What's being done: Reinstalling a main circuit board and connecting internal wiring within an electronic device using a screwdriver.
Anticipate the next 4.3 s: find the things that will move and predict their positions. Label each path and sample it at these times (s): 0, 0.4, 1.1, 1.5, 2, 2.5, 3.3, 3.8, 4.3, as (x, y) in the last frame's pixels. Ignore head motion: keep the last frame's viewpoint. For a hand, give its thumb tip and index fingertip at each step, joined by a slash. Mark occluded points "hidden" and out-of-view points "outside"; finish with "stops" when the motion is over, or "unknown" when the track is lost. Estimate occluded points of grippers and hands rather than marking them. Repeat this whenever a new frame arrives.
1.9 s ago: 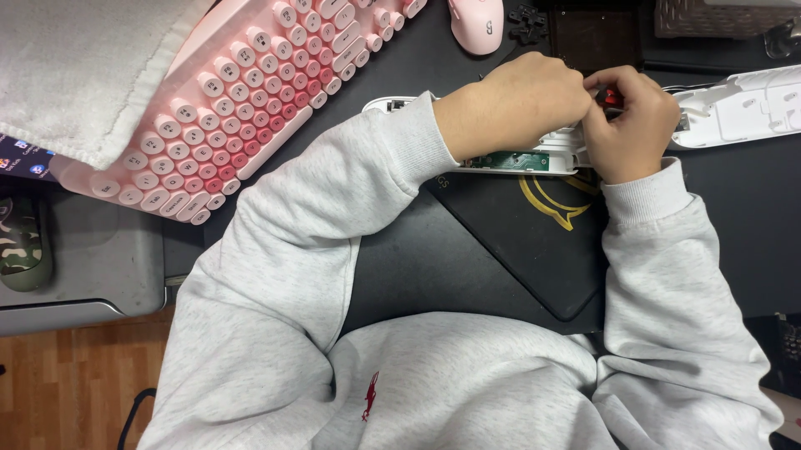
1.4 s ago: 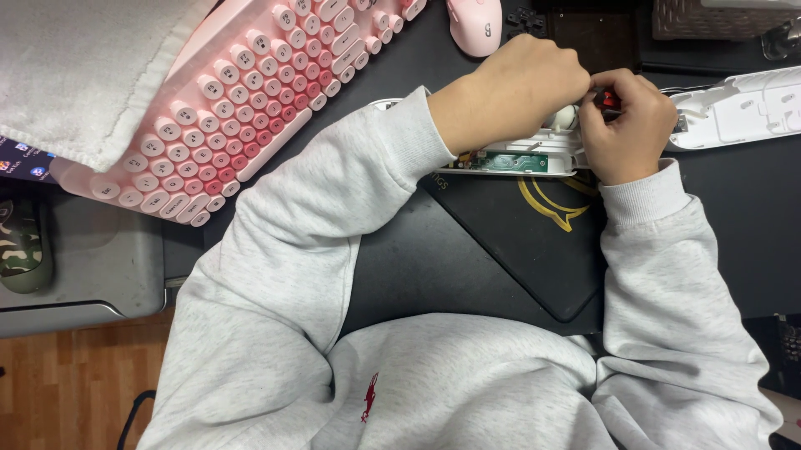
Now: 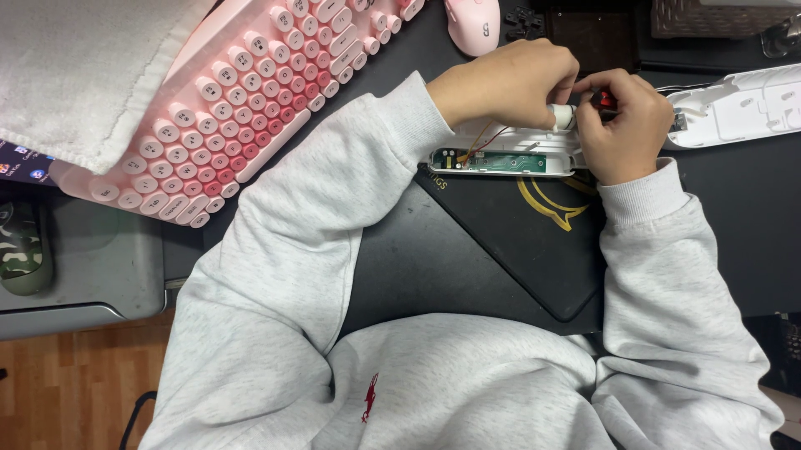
left hand: (544, 110)/(552, 109) (537, 117)/(551, 107) (535, 118)/(552, 106) (539, 121)/(554, 107) (545, 132)/(556, 103) (565, 111)/(563, 123) (554, 112)/(546, 134) stops

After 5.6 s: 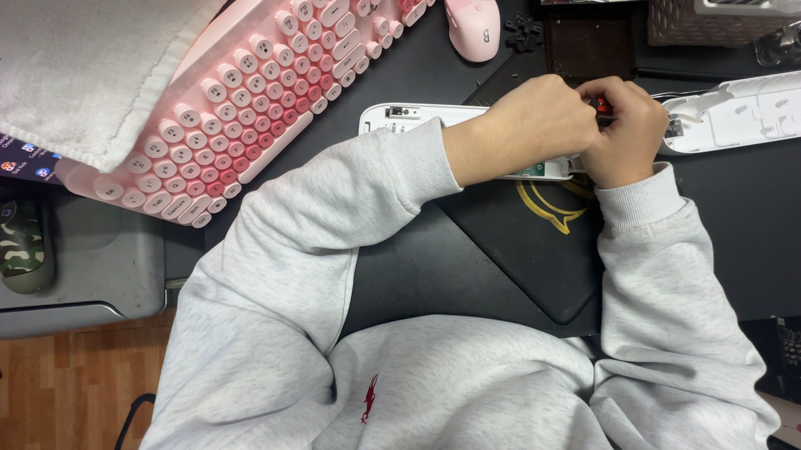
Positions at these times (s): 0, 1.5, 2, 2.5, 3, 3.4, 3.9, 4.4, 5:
left hand: (558, 116)/(554, 139) (537, 132)/(543, 104) (536, 122)/(548, 105) (548, 136)/(554, 140) (548, 146)/(555, 147) stops

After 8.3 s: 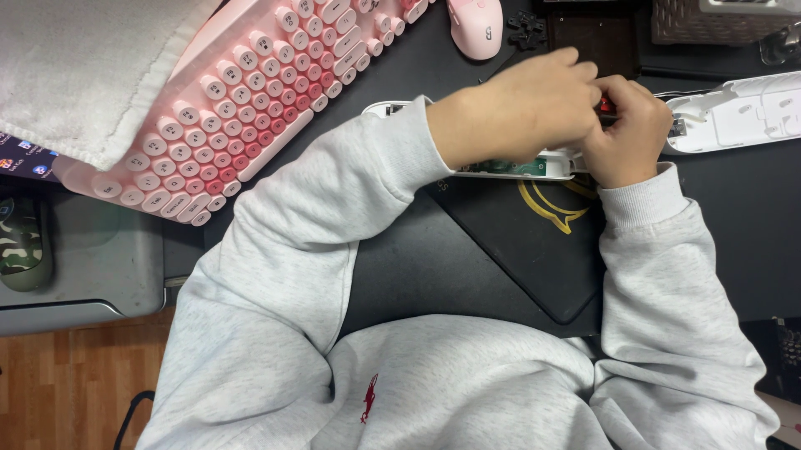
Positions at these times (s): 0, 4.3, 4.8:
left hand: (550, 130)/(557, 139) (461, 28)/(480, 38) (480, 22)/(496, 30)

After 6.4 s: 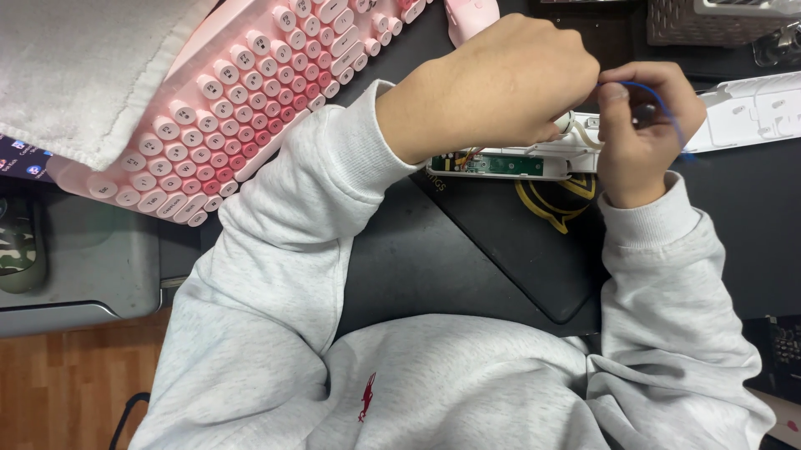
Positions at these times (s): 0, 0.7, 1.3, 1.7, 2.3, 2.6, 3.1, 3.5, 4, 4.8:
blue wire: (628, 85) (598, 92) (582, 94) (583, 94) (572, 100) (572, 105) stops
left hand: (545, 102)/(541, 102) (507, 117)/(513, 130) (502, 134)/(513, 159) (500, 140)/(512, 159) (501, 147)/(508, 161) (496, 143)/(504, 158) (496, 139)/(506, 158) (499, 143)/(506, 158) (499, 148)/(507, 164) (495, 160)/(508, 165)
right hand: (613, 79)/(609, 80) (681, 46)/(673, 51) (654, 50)/(646, 58) (649, 50)/(642, 60) (645, 49)/(637, 60) (639, 53)/(632, 65) stops

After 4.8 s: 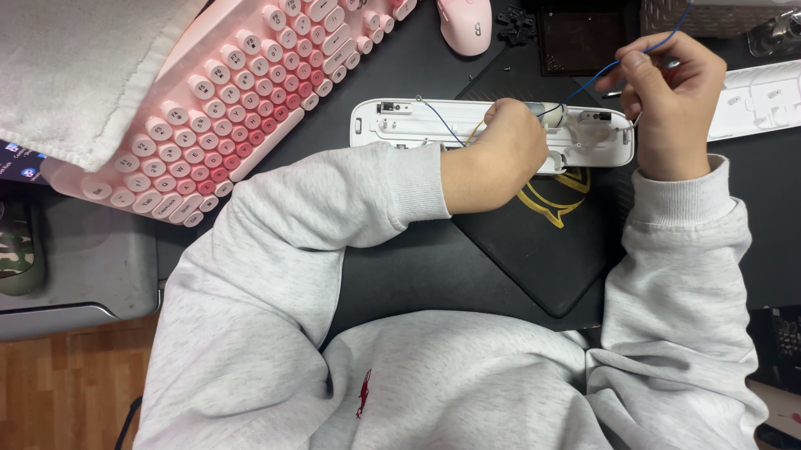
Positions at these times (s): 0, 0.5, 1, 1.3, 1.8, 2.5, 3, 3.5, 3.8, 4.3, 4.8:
white device housing with circuit board: (493, 136) (493, 136) (493, 136) (493, 136) (463, 140) (449, 145) stops
red and black screwdriver: hidden hidden hidden hidden (633, 94) (621, 106) (621, 107) (614, 109) (611, 110) stops
blue wire: (561, 103) (557, 99) (564, 143) (562, 143) (532, 158) (521, 161) (509, 159) stops
left hand: (489, 156)/(503, 160) (485, 147)/(503, 161) (517, 112)/(536, 99) (517, 121)/(538, 105) (498, 136)/(519, 116) (480, 145)/(499, 119) (459, 83)/(466, 87) (443, 108)/(453, 103) (445, 109)/(463, 108) (468, 100)/(483, 95) (531, 101)/(518, 86)
right hand: (625, 47)/(621, 60) (651, 40)/(646, 52) (677, 27)/(671, 36) (657, 33)/(655, 39) (598, 93)/(612, 80) (585, 98)/(602, 78) (585, 98)/(602, 79) (581, 100)/(596, 84) (578, 101)/(593, 85) stops

